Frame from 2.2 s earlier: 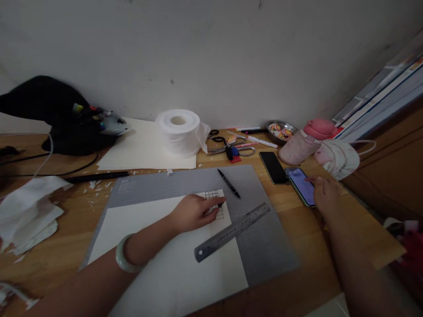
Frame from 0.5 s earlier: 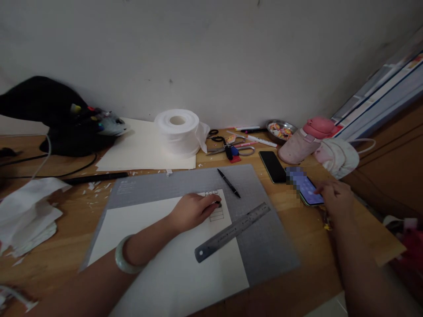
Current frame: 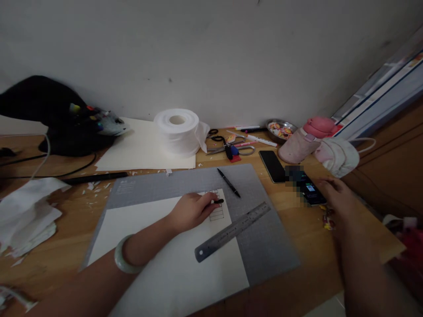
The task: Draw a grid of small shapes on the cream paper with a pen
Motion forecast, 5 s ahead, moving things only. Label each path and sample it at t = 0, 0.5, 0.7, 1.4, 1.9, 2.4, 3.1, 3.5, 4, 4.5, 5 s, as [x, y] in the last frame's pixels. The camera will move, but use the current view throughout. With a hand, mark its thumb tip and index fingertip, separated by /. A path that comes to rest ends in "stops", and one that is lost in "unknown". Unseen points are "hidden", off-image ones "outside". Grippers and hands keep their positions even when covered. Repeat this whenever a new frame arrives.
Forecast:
black pen cap: [219, 202] [218, 202] [218, 202] [217, 203] [218, 203] [218, 203] [218, 204] [217, 205] [212, 208] stops

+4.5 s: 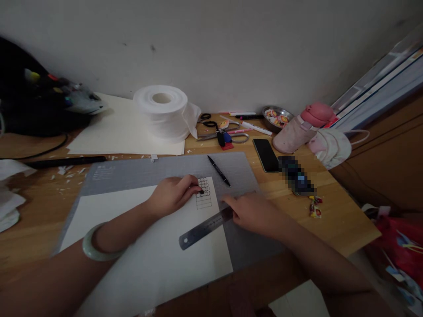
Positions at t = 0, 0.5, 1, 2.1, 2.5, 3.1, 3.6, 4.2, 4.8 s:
black pen: [219, 171] [219, 171] [223, 170] [236, 168] [237, 170] [239, 172] [234, 192] [229, 199] [225, 203]
left hand: [199, 187]/[195, 186] [197, 187]/[196, 190] [193, 186]/[195, 189] [193, 187]/[204, 187] [193, 186]/[201, 188] [191, 186]/[199, 187] [197, 189]/[203, 188] [201, 192]/[201, 191] [199, 188]/[197, 189]
right hand: [235, 211]/[226, 203] [232, 187]/[231, 186] [227, 177]/[230, 184] [233, 176]/[230, 177] [230, 181]/[227, 179] [224, 180]/[223, 178] [220, 187]/[216, 186] [215, 197]/[208, 192] [213, 201]/[206, 195]

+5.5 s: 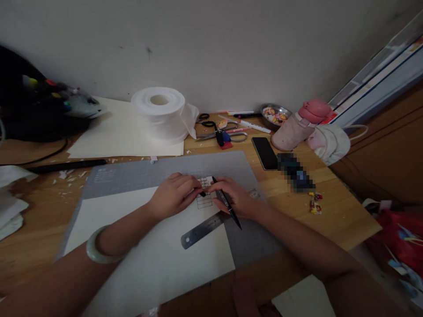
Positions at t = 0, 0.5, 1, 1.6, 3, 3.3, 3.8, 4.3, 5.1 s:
left hand: [200, 189]/[198, 190] [202, 191]/[198, 192] [202, 191]/[197, 193] [203, 194]/[199, 193] [202, 193]/[201, 192] [202, 193]/[200, 193] [201, 194]/[199, 195] [196, 197]/[202, 199] [196, 195]/[200, 198]

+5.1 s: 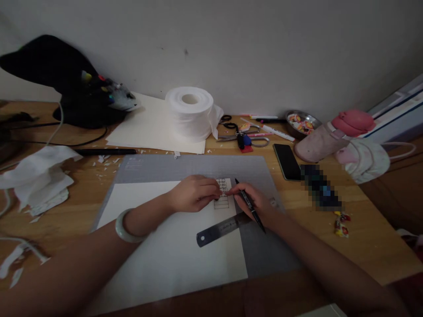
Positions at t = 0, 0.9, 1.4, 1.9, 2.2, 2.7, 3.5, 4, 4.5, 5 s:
black pen: [251, 205] [341, 198] [347, 208] [354, 218] [340, 212] [344, 211] [352, 211] [354, 211] [349, 205] [346, 189]
right hand: [236, 197]/[231, 196] [332, 186]/[327, 184] unknown

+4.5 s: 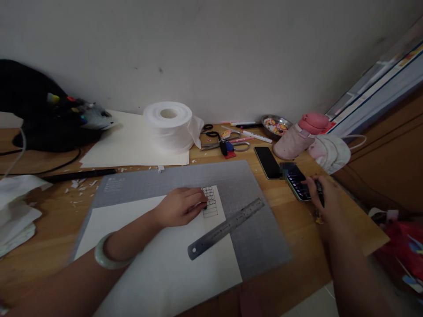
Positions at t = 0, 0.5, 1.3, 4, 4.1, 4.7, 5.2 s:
black pen: [321, 193] [316, 180] [324, 181] [335, 200] [331, 199] [326, 198] [324, 195]
right hand: [305, 179]/[305, 183] [303, 169]/[304, 169] [314, 172]/[312, 174] [321, 187]/[310, 188] [320, 186]/[309, 188] [314, 186]/[307, 185] [312, 184]/[307, 183]

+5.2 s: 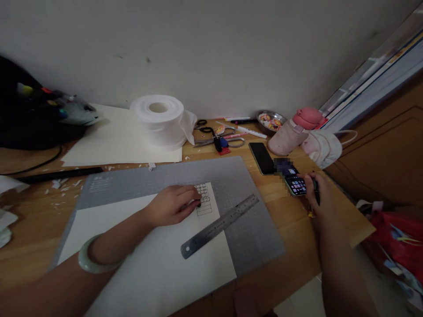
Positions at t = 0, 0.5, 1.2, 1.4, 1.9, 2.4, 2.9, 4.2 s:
black pen: [317, 190] [310, 188] [328, 197] [332, 198] [318, 195] [326, 196] [328, 196] [319, 194]
right hand: [305, 179]/[301, 178] [301, 177]/[297, 177] [314, 178]/[306, 191] [317, 179]/[308, 190] [305, 179]/[297, 185] [315, 179]/[304, 186] [318, 178]/[305, 186] [307, 178]/[298, 183]

